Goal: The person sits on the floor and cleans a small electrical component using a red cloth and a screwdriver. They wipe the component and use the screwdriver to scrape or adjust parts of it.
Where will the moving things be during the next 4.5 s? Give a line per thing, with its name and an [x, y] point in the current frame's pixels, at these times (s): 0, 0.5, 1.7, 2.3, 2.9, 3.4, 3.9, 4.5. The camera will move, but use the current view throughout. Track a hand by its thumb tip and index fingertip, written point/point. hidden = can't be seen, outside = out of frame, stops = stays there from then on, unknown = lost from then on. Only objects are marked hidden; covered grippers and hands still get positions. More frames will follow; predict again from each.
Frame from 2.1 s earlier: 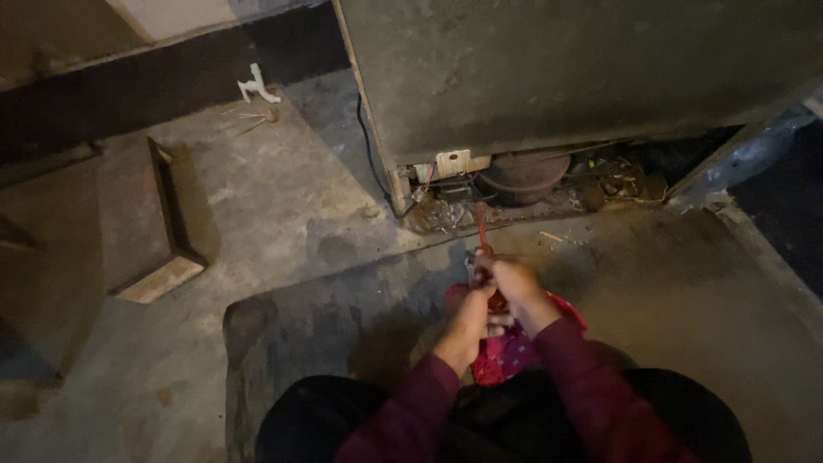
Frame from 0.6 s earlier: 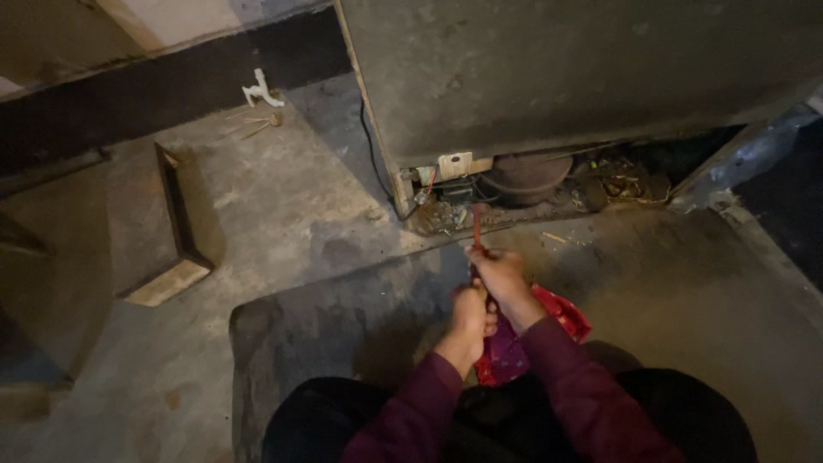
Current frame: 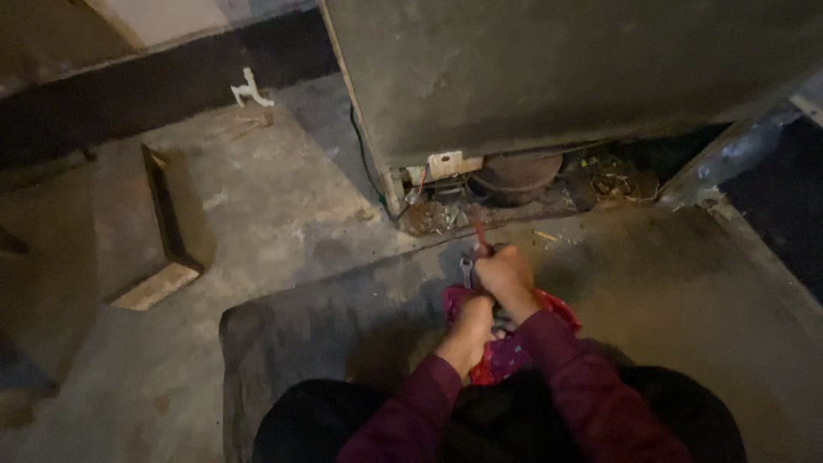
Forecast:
red-handled screwdriver: [486, 252] [483, 263] [481, 265] [478, 269] [486, 255] [490, 257] [498, 262] [489, 265]
left hand: [492, 297]/[506, 300] [477, 289]/[499, 300] [479, 291]/[491, 293] [467, 287]/[488, 293] [495, 299]/[507, 303] [486, 298]/[497, 295] [500, 289]/[511, 300] [500, 289]/[505, 296]
right hand: [476, 243]/[473, 260] [482, 243]/[471, 258] [482, 243]/[468, 259] [478, 247]/[460, 262] [477, 251]/[486, 264] [482, 249]/[476, 258] [501, 246]/[484, 257] [490, 248]/[478, 269]

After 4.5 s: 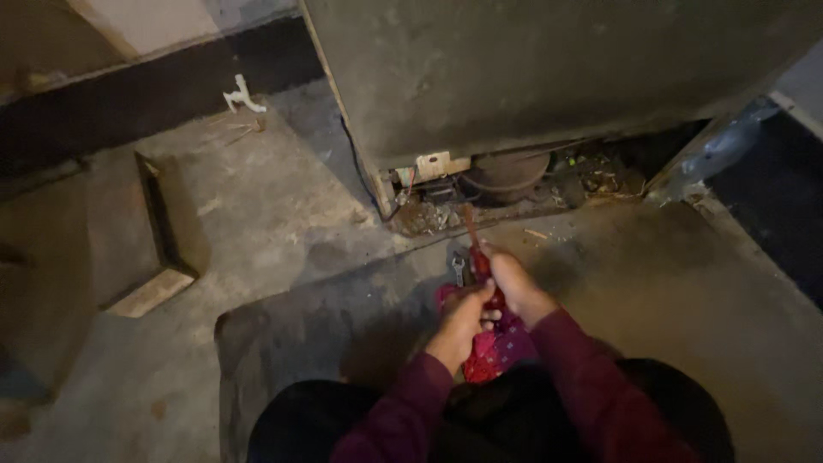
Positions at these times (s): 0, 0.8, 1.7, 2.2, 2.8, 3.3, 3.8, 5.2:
red-handled screwdriver: [480, 261] [471, 249] [469, 249] [474, 260] [466, 263] [478, 256] [483, 256] [479, 244]
left hand: [490, 286]/[495, 292] [454, 283]/[466, 276] [469, 284]/[483, 292] [466, 290]/[481, 295] [457, 278]/[482, 297] [470, 283]/[486, 289] [480, 278]/[492, 296] [481, 291]/[497, 290]
right hand: [480, 244]/[468, 265] [456, 266]/[470, 265] [464, 246]/[474, 259] [471, 238]/[455, 253] [471, 253]/[457, 269] [478, 237]/[472, 254] [484, 241]/[479, 260] [477, 244]/[485, 249]

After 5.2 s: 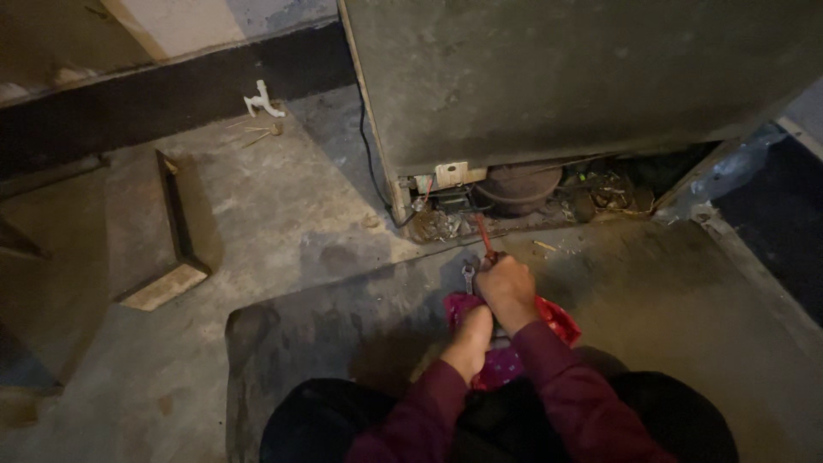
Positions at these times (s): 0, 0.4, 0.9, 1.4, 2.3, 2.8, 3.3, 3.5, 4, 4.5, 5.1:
red-handled screwdriver: [491, 258] [493, 269] [489, 275] [491, 265] [489, 278] [489, 273] [494, 251] [498, 257] stops
left hand: [492, 305]/[507, 305] [501, 298]/[507, 313] [488, 300]/[505, 310] [490, 302]/[507, 299] [486, 302]/[503, 312] [493, 296]/[504, 307] [499, 284]/[518, 304] [494, 284]/[499, 286] [484, 280]/[502, 302] [492, 292]/[505, 300] [491, 298]/[505, 302]
right hand: [489, 259]/[497, 264] [494, 257]/[481, 268] [495, 256]/[476, 276] [479, 263]/[496, 274] [492, 261]/[476, 273] [488, 252]/[478, 278] [494, 253]/[511, 267] [499, 240]/[484, 259] [477, 259]/[486, 271] [483, 264]/[493, 274] [484, 262]/[498, 273]

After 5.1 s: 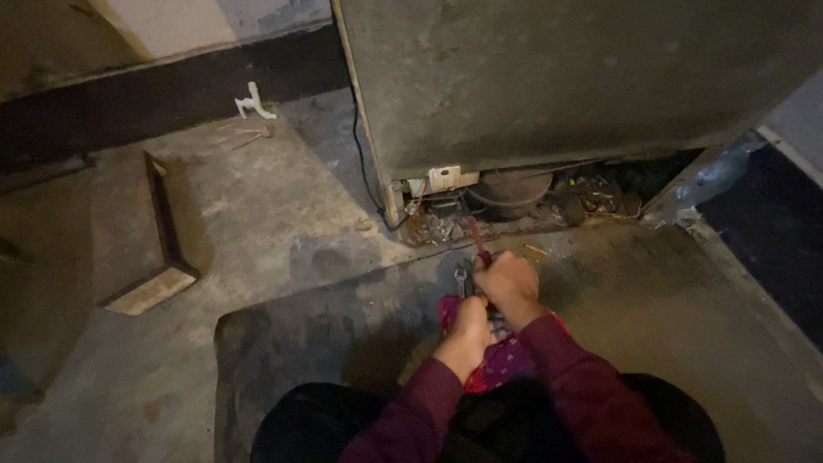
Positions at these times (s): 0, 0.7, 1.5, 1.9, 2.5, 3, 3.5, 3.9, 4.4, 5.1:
left hand: [484, 297]/[499, 301] [490, 311]/[505, 309] [498, 307]/[510, 315] [492, 311]/[504, 316] [492, 315]/[501, 319] [492, 319]/[502, 324] [490, 316]/[497, 319] [485, 313]/[493, 315] [498, 310]/[503, 322] [500, 314]/[506, 323]
right hand: [478, 262]/[492, 273] [478, 268]/[493, 273] [486, 259]/[477, 274] [485, 262]/[476, 277] [483, 261]/[479, 276] [484, 269]/[479, 282] [482, 269]/[474, 284] [481, 268]/[473, 285] [496, 260]/[476, 275] [494, 263]/[477, 279]

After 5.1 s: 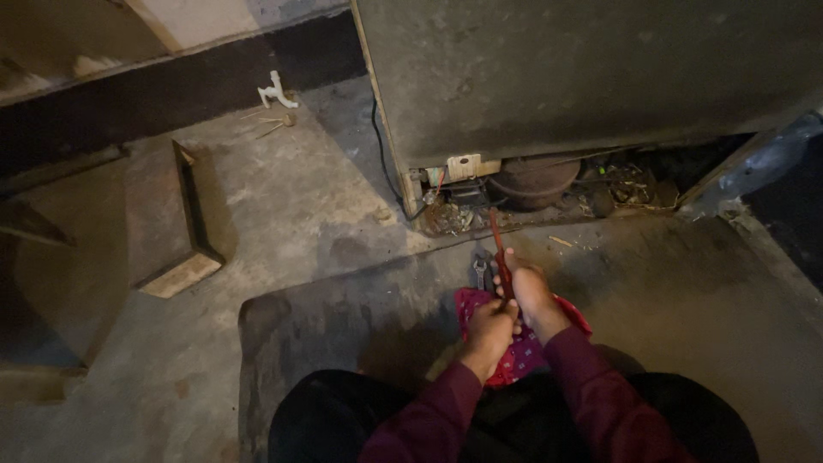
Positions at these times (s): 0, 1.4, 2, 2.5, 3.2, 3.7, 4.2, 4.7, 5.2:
left hand: [516, 302]/[522, 312] [505, 300]/[517, 308] [505, 293]/[515, 305] [498, 285]/[517, 309] [496, 288]/[513, 306] [503, 290]/[516, 307] [498, 292]/[512, 301] [502, 294]/[517, 295] [494, 290]/[508, 301]
right hand: [511, 249]/[493, 266] [507, 250]/[491, 266] [494, 256]/[496, 269] [487, 259]/[486, 266] [488, 261]/[490, 276] [496, 252]/[486, 268] [502, 252]/[488, 265] [506, 244]/[487, 258] [493, 252]/[499, 262]

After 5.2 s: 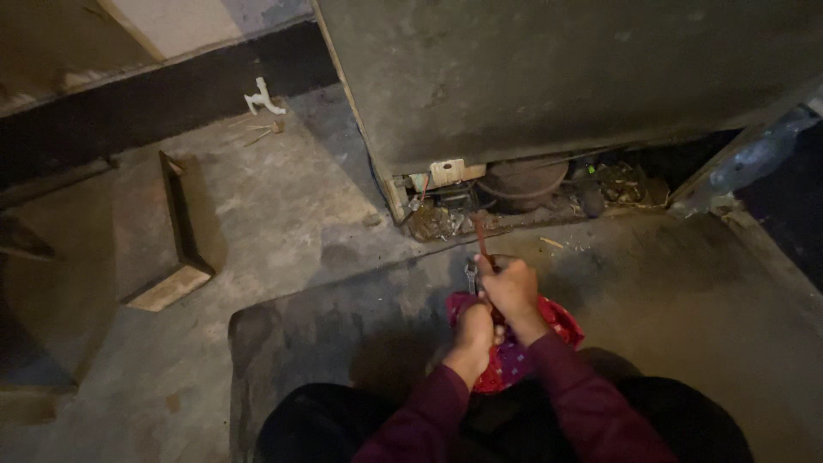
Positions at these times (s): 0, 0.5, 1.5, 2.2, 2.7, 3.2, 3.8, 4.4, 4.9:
right hand: [479, 257]/[486, 266] [476, 258]/[472, 263] [485, 254]/[467, 265] [468, 268]/[474, 273] [478, 265]/[476, 272] [481, 255]/[472, 272] [489, 255]/[472, 261] [488, 253]/[472, 259] [481, 254]/[466, 264]

